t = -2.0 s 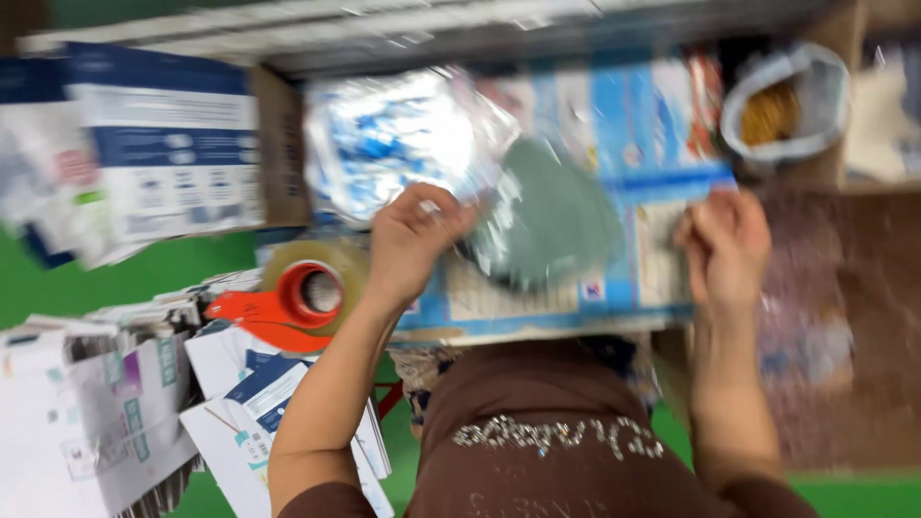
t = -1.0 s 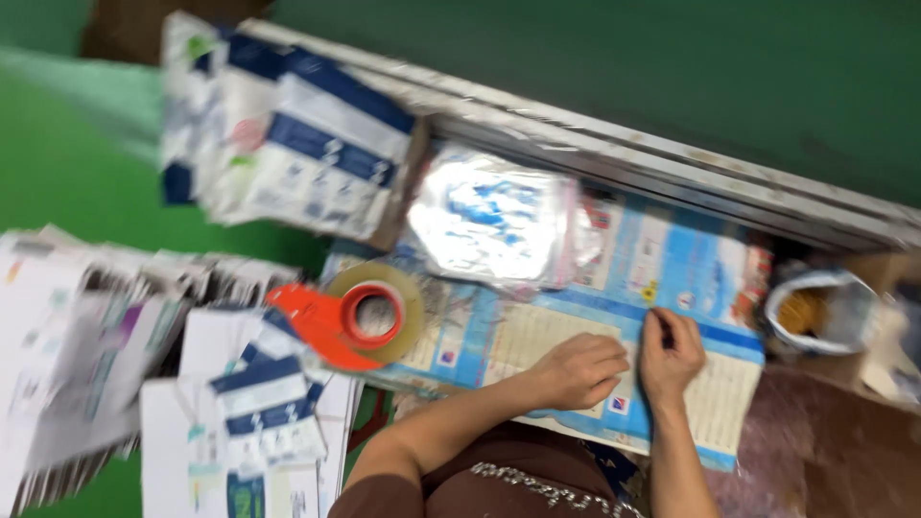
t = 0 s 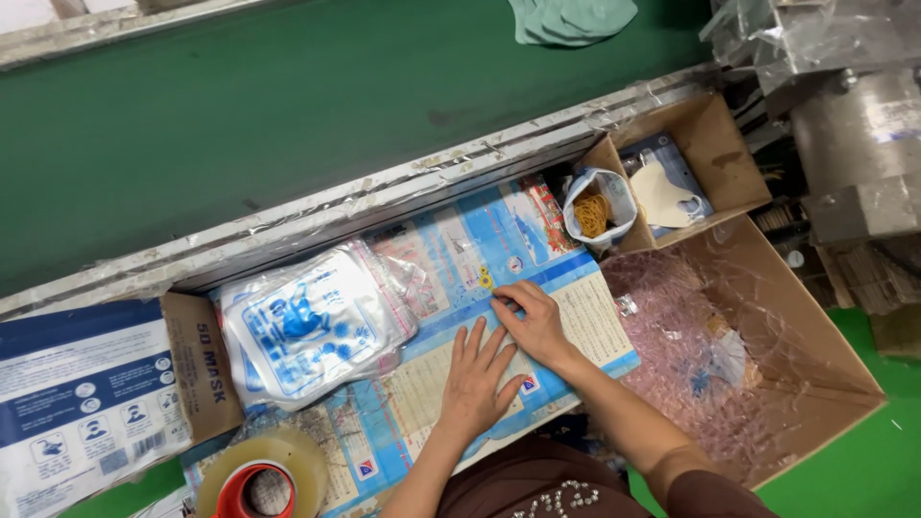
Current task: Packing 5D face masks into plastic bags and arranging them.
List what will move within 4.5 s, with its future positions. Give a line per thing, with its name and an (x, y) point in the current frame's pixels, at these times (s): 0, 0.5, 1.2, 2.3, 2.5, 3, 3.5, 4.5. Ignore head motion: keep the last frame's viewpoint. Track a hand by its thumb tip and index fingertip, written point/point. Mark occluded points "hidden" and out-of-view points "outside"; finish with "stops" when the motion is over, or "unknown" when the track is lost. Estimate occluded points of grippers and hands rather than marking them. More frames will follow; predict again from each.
stack of green face masks: (573, 19) (542, 18) (427, 324) (452, 396) (463, 399) (452, 412) (359, 289) (425, 421)
left hand: (523, 379)/(513, 344) (524, 383)/(515, 355) (439, 345)/(422, 326) (459, 399)/(457, 367) (466, 420)/(465, 385) (458, 422)/(474, 389) (337, 308)/(331, 307) (463, 436)/(450, 411)
right hand: (495, 304)/(497, 292) (440, 71)/outside (479, 367)/(461, 277) (474, 384)/(463, 356) (474, 391)/(459, 358) (478, 402)/(440, 362) (391, 318)/(390, 297) (463, 444)/(440, 412)

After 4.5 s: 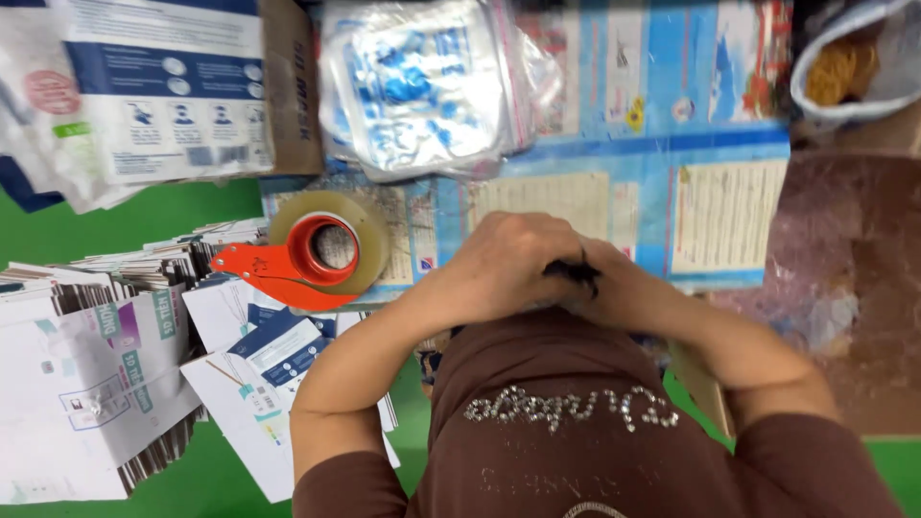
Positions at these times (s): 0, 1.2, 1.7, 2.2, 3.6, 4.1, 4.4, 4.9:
stack of green face masks: (573, 273) (609, 274) (601, 305) (604, 286) (567, 182) outside stops
clear plastic bag: hidden (606, 255) (600, 284) (603, 265) (555, 175) outside stops
left hand: (575, 296)/(574, 265) (565, 259)/(569, 241) (579, 273)/(577, 191) (569, 251)/(587, 230) (480, 185)/(470, 177) (618, 202)/(629, 185) (623, 223)/(627, 214) (638, 233)/(644, 226)
right hand: (556, 297)/(545, 256) (763, 179)/(759, 166) (592, 210)/(594, 182) outside (724, 195)/(731, 170) (693, 93)/(703, 59) outside outside

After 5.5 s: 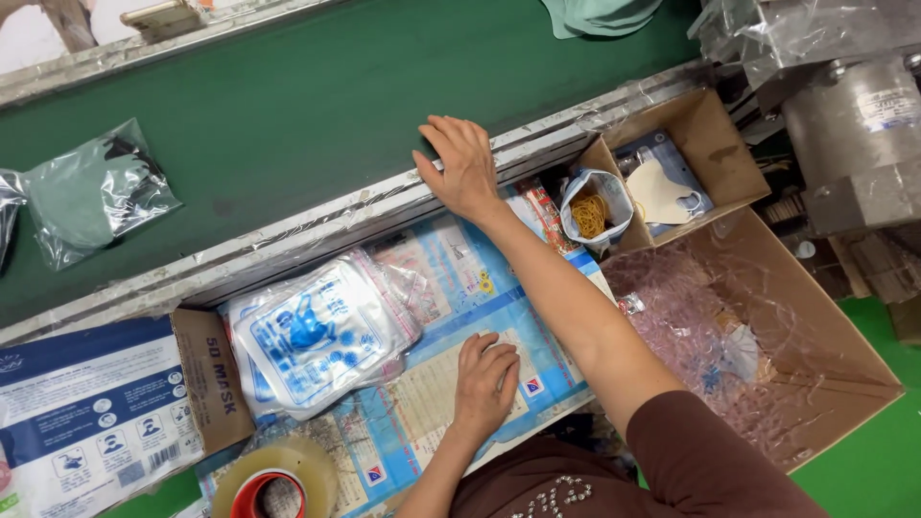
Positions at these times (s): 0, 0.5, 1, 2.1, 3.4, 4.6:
stack of green face masks: (602, 16) (602, 16) (517, 18) (494, 399) (473, 421) (432, 329)
left hand: (515, 364)/(515, 358) (513, 364)/(513, 357) (515, 366)/(514, 359) (340, 404)/(434, 384) (461, 420)/(458, 390) (369, 386)/(366, 373)
right hand: (418, 154)/(424, 127) (410, 156)/(400, 120) (498, 46)/outside (484, 406)/(473, 367) (471, 411)/(451, 374) (410, 368)/(404, 332)

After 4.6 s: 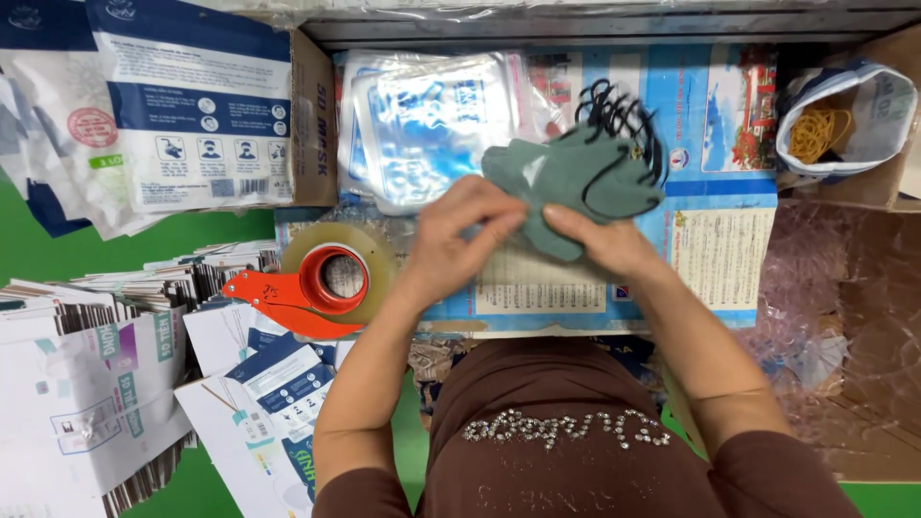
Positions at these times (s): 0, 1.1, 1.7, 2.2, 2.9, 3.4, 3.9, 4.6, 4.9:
stack of green face masks: (578, 176) (557, 297) (564, 287) (571, 319) (579, 299) (587, 344) (571, 361) outside outside
clear plastic bag: (482, 180) (566, 277) (576, 254) (570, 298) (579, 277) (590, 329) (568, 350) outside outside
left hand: (511, 212)/(516, 197) (585, 289)/(574, 240) (566, 275)/(567, 260) (570, 281)/(569, 210) (581, 263)/(598, 242) (593, 288)/(617, 275) (535, 329)/(539, 325) (509, 196)/(502, 133) (615, 256)/(622, 247)
right hand: (542, 209)/(549, 165) (579, 281)/(568, 257) (589, 260)/(602, 232) (584, 226)/(588, 196) (800, 322)/(789, 328) (673, 318)/(670, 285) (664, 340)/(659, 322) (643, 275)/(645, 255) (689, 118)/(710, 70)

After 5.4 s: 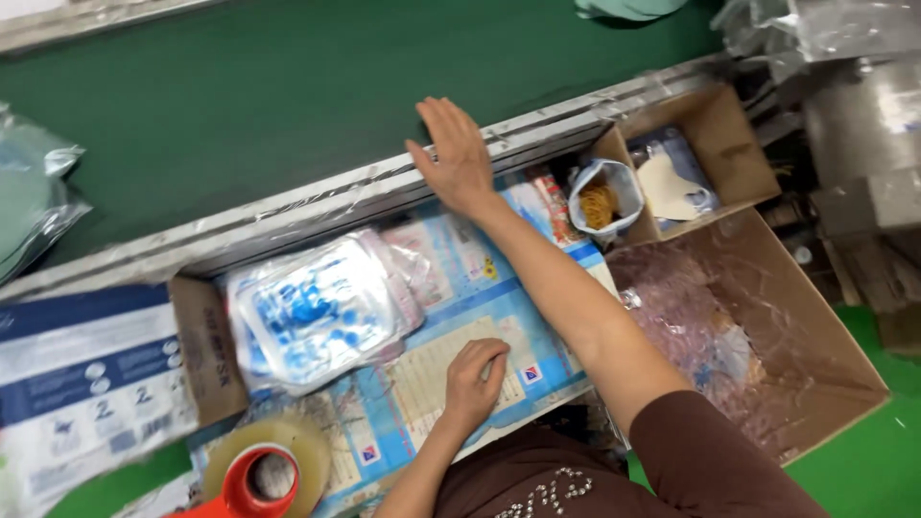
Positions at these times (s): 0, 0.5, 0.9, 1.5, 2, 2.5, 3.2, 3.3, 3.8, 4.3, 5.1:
stack of green face masks: (630, 9) (630, 9) (630, 9) (457, 40) (439, 366) (451, 365) (472, 409) (478, 410) (395, 261) (394, 296) (431, 380)
clear plastic bag: hidden hidden hidden hidden hidden hidden hidden hidden (303, 297) (286, 309) (436, 378)
left hand: (503, 358)/(504, 352) (503, 357)/(505, 351) (501, 354)/(502, 349) (500, 370)/(492, 361) (448, 401)/(408, 340) (435, 456)/(428, 384) (464, 417)/(462, 370) (466, 424)/(474, 397) (352, 297)/(333, 287) (329, 327)/(328, 321) (449, 402)/(430, 360)
right hand: (412, 144)/(423, 103) (415, 147)/(421, 113) (402, 137)/(399, 55) (479, 67)/(464, 27) (468, 391)/(446, 318) (484, 395)/(484, 361) (475, 396)/(458, 367) (477, 394)/(459, 357) (396, 297)/(396, 268) (397, 321)/(395, 295) (443, 420)/(446, 402)

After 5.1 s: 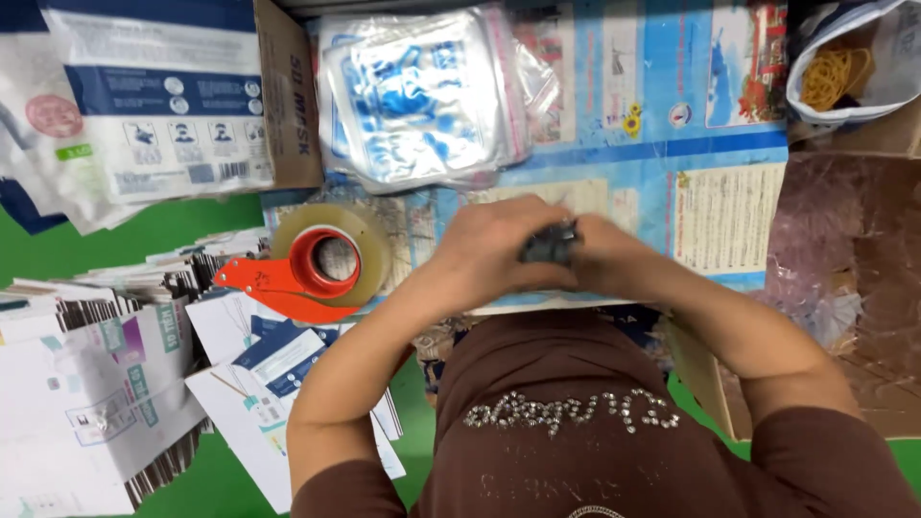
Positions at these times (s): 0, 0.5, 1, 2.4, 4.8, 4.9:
stack of green face masks: (550, 243) (560, 231) (562, 286) (611, 324) hidden hidden
clear plastic bag: (553, 242) (566, 221) (570, 242) (611, 307) hidden hidden
left hand: (570, 281)/(566, 224) (545, 231)/(530, 223) (546, 248)/(540, 191) (575, 256)/(598, 237) unknown
right hand: (536, 282)/(543, 265) (604, 217)/(606, 200) (560, 227)/(564, 212) (665, 299)/(657, 262) unknown

